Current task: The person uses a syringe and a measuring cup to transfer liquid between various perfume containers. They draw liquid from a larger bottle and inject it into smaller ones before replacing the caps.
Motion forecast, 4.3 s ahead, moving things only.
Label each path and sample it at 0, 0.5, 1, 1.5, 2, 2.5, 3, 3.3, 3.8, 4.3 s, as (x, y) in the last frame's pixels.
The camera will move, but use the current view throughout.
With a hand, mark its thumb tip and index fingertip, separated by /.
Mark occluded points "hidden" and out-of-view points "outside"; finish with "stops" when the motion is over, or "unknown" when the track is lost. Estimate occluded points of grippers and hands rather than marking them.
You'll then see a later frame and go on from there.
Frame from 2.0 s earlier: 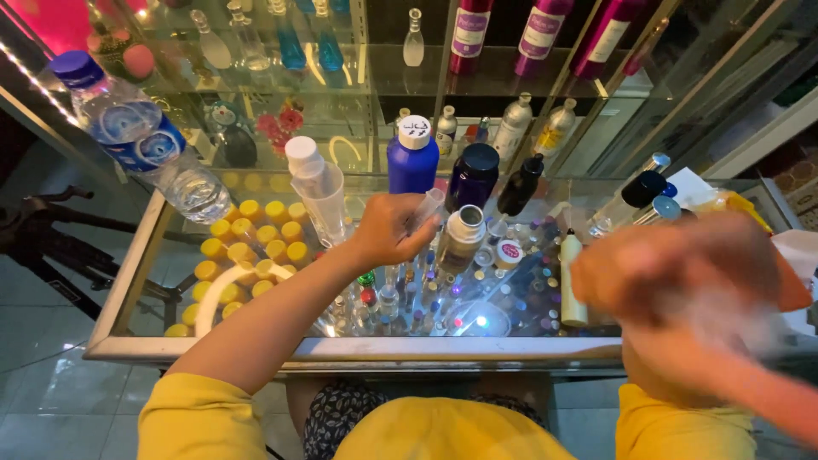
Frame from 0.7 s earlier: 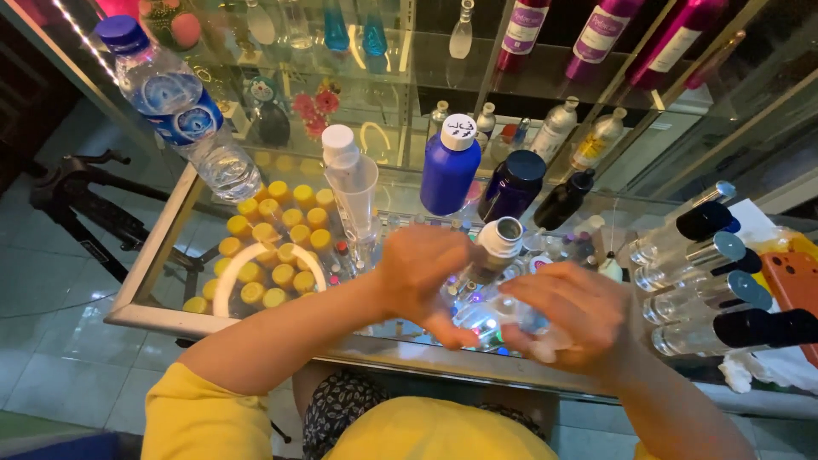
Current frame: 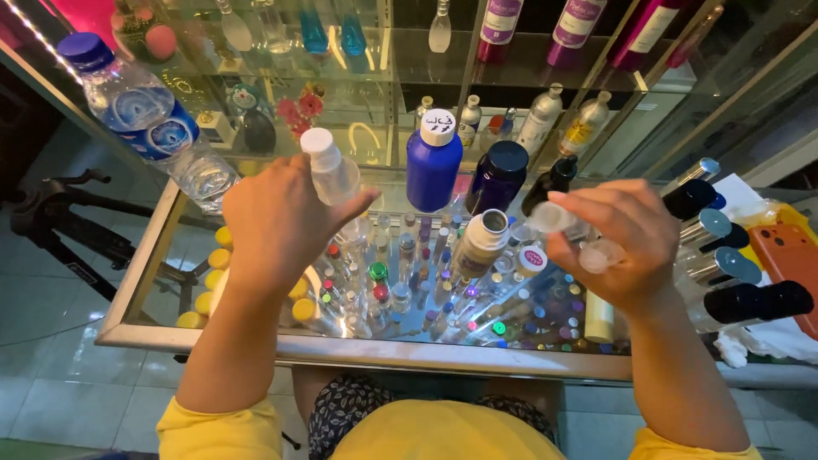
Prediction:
narrow clear plastic graduated cylinder: (566, 221) (531, 208) (498, 203) (508, 194) (507, 197) (503, 199) (503, 198) (504, 197) (504, 198) (510, 190)
conical clear plastic measuring cup: (341, 198) (384, 215) (425, 233) (424, 226) (429, 228) stops
small translucent bottle plug: (593, 258) (561, 248) (536, 239) (556, 235) (553, 239) hidden hidden hidden hidden hidden
left hand: (378, 191)/(302, 196) (414, 231)/(370, 190) (445, 258)/(427, 212) (442, 248)/(427, 203) (447, 253)/(433, 205) stops
right hand: (549, 230)/(561, 204) (529, 213)/(536, 188) (517, 202)/(519, 188) (537, 187)/(544, 177) (540, 185)/(542, 177) (536, 182)/(534, 178) (535, 183)/(533, 179) (539, 182)/(532, 179) (534, 182)/(530, 178) (541, 173)/(538, 170)

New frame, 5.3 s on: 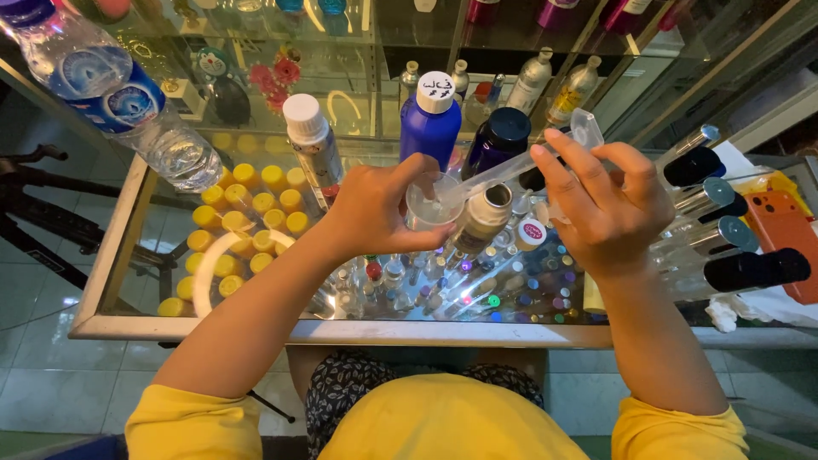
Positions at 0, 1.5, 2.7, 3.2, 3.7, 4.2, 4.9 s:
narrow clear plastic graduated cylinder: (515, 166) (514, 168) (505, 172) (512, 181) (504, 188) (483, 258) (313, 278)
conical clear plastic measuring cup: (433, 204) (432, 203) (417, 198) (310, 179) (294, 178) stops
left hand: (453, 232)/(433, 182) (451, 233)/(433, 181) (442, 224)/(427, 164) (328, 188)/(301, 152) (316, 193)/(259, 143) (451, 348)/(467, 258) (331, 276)/(314, 273)
right hand: (552, 142)/(536, 145) (550, 149)/(545, 148) (541, 156)/(538, 154) (541, 174)/(548, 169) (530, 184)/(541, 180) (506, 252)/(521, 235) (679, 309)/(611, 234)

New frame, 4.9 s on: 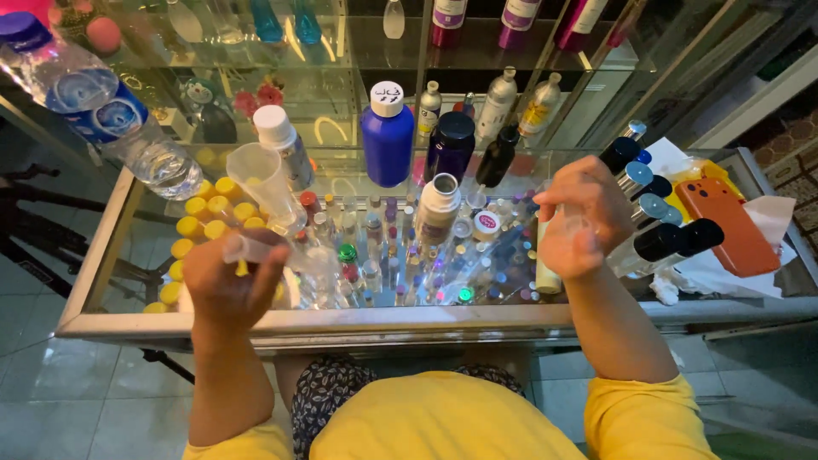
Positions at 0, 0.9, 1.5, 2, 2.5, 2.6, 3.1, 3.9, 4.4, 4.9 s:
narrow clear plastic graduated cylinder: (275, 254) (222, 221) stops
white screw cap with red sticker: (486, 225) (486, 225) hidden hidden hidden hidden hidden hidden (480, 215) (453, 163)
small translucent bottle plug: hidden (481, 290) hidden hidden hidden hidden hidden (445, 182) (442, 179) hidden
left hand: (291, 252)/(277, 252) (215, 214)/(172, 201) (412, 239)/(397, 209) (452, 217)/(433, 163) (453, 219)/(445, 176) (453, 220)/(446, 177) (455, 217)/(448, 176) (450, 220)/(446, 178) (444, 225)/(445, 189) (447, 225)/(444, 193)
right hand: (586, 257)/(537, 204) (467, 301)/(470, 290) (461, 241)/(463, 221) (474, 221)/(477, 221) (436, 180)/(428, 174) (435, 183)/(422, 172) (432, 190)/(420, 172) (458, 197)/(450, 160) (476, 231)/(478, 211) (460, 180)/(438, 142)

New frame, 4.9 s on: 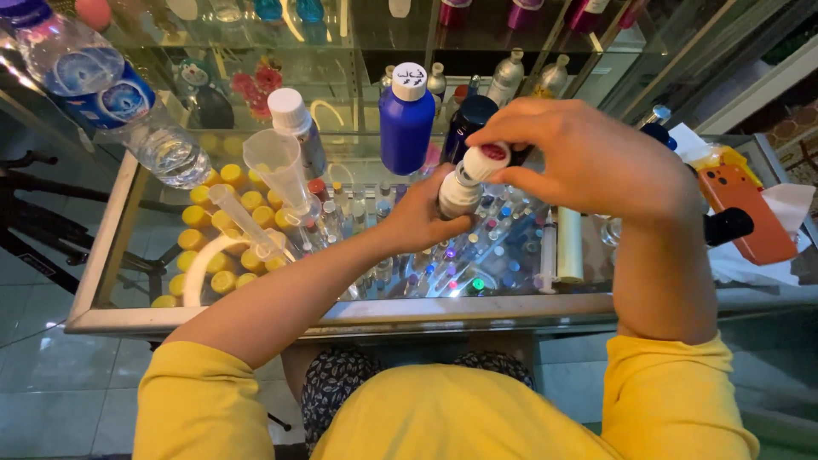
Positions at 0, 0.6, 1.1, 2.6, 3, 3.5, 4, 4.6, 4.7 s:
small aluminium bottle with white neck: (458, 195) (455, 200) (454, 200) (455, 201) (454, 201) (455, 201) (395, 186) (357, 136) (357, 132)
white screw cap with red sticker: (487, 158) (469, 174) (469, 174) (468, 176) (469, 177) (464, 179) (400, 155) (353, 98) (353, 95)
left hand: (473, 221)/(469, 188) (474, 221)/(474, 172) (474, 219)/(474, 177) (476, 220)/(476, 184) (475, 221)/(477, 180) (478, 218)/(462, 177) (498, 265)/(483, 222) (494, 258)/(485, 214) (495, 260)/(488, 218)
right hand: (496, 176)/(473, 136) (474, 189)/(451, 159) (472, 190)/(451, 154) (464, 186)/(466, 165) (474, 193)/(446, 168) (472, 197)/(456, 174) (411, 173)/(389, 144) (364, 118)/(340, 82) (347, 121)/(317, 72)

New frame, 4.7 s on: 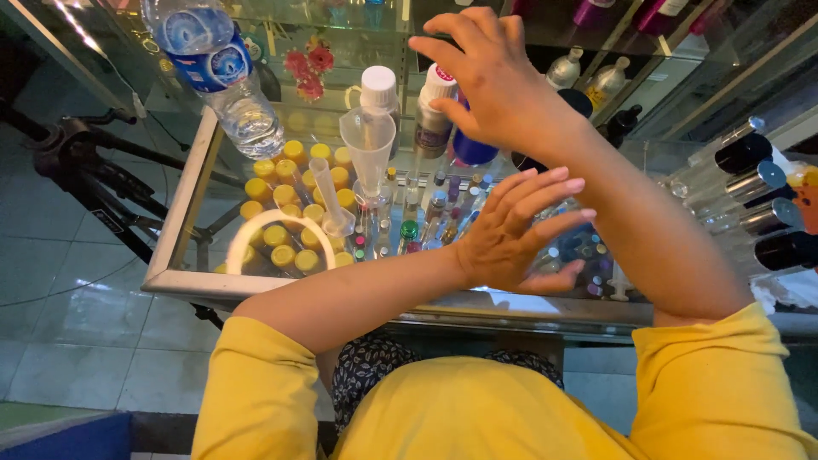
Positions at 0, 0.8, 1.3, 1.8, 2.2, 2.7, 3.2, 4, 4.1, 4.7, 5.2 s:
conical clear plastic measuring cup: (369, 149) (485, 147) (552, 169) (544, 170) (537, 170) (543, 171) (544, 168) (550, 173) (550, 170) (543, 170) (542, 170)
pale green handheld electric mixer: (652, 255) (652, 255) (652, 255) (652, 255) (650, 251) outside (732, 66) (713, 90) (710, 89) (670, 103) (651, 109)
left hand: (580, 260)/(588, 216) (568, 245)/(557, 209) (563, 204)/(532, 126) (554, 202)/(540, 139) (545, 200)/(542, 150) (546, 199)/(549, 155) (548, 200)/(548, 155) (540, 165)/(548, 163) (541, 164)/(548, 162) (539, 166)/(542, 165) (539, 167)/(541, 169)
right hand: (435, 105)/(416, 52) (503, 154)/(510, 156) (585, 186)/(583, 160) (649, 267)/(635, 253) (662, 265)/(637, 249) outside (747, 71)/(725, 32) (738, 92)/(708, 71) (737, 90)/(707, 68) (694, 102)/(666, 83) (670, 111)/(641, 91)

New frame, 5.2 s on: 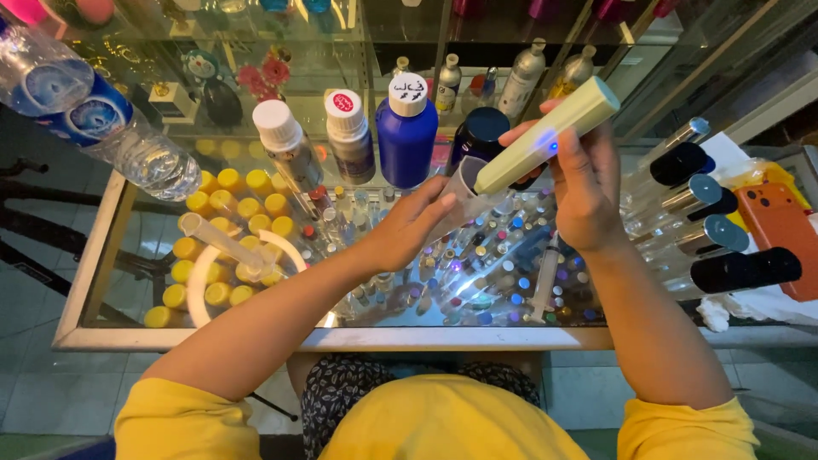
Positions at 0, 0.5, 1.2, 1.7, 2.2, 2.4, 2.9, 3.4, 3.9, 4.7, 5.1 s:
pale green handheld electric mixer: (546, 137) (570, 130) (566, 135) (555, 141) (581, 132) (580, 133) (554, 146) (564, 140) (580, 137) (553, 147) (572, 140)
right hand: (567, 137)/(545, 112) (596, 128)/(574, 104) (592, 133)/(568, 108) (576, 138)/(553, 113) (606, 130)/(582, 105) (604, 131)/(582, 104) (577, 140)/(553, 114) (587, 137)/(564, 112) (603, 133)/(582, 108) (575, 141)/(551, 117) (595, 135)/(570, 110)

